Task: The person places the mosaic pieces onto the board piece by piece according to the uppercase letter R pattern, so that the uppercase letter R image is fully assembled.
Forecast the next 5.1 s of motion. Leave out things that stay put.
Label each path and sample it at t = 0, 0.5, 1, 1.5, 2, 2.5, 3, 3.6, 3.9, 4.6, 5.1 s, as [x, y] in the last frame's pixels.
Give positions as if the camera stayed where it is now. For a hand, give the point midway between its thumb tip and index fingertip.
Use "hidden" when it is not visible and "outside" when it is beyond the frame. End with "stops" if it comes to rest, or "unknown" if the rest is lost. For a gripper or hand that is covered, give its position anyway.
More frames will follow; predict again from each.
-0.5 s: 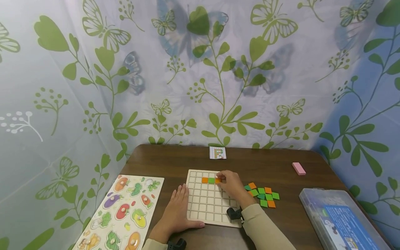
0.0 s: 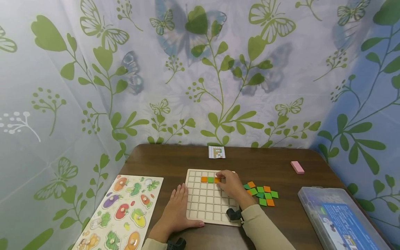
right hand: [219, 180] [220, 181] [227, 182] [238, 184] [247, 185] [255, 187] [261, 188] [263, 192] [263, 193] stops

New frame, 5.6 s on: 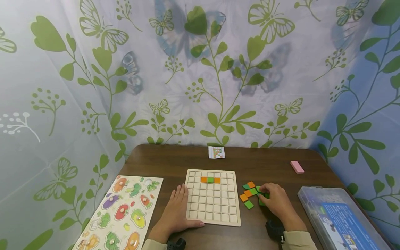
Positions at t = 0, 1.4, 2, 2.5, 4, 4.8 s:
teal quarter-circle tile: hidden hidden [256, 191] [250, 190] [224, 180] [223, 181]
right hand: [263, 196] [261, 197] [259, 194] [251, 191] [228, 181] [226, 183]

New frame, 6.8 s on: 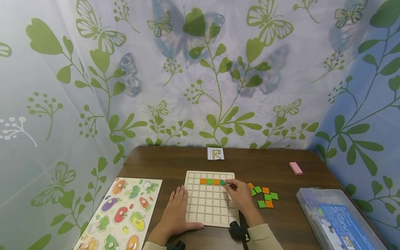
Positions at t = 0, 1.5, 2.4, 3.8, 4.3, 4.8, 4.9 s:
right hand: [228, 185] [245, 183] [262, 186] [270, 193] [271, 194] [273, 195] [274, 196]

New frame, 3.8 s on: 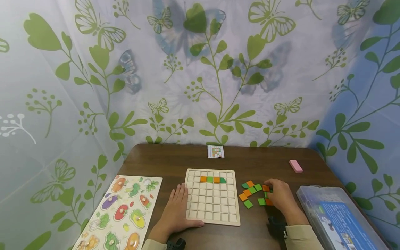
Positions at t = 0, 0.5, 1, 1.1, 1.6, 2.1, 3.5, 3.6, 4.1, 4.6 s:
green square tile: hidden hidden [272, 193] [273, 193] [273, 193] [273, 192] [243, 189] [241, 189] [233, 189] [227, 188]
right hand: [270, 191] [271, 192] [274, 193] [274, 194] [275, 194] [274, 192] [244, 190] [242, 191] [233, 191] [227, 190]

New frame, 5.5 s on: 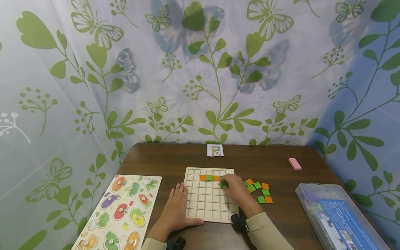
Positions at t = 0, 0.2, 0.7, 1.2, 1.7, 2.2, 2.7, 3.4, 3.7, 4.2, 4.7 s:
right hand: [224, 186] [224, 186] [224, 186] [223, 189] [227, 188] [234, 186] [239, 184] [244, 183] stops

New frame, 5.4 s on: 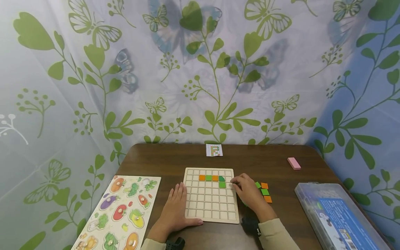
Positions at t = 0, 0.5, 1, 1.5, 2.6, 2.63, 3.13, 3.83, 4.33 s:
right hand: [234, 185] [229, 189] [226, 191] [225, 190] [226, 191] [226, 191] [226, 191] [225, 191] [229, 188]

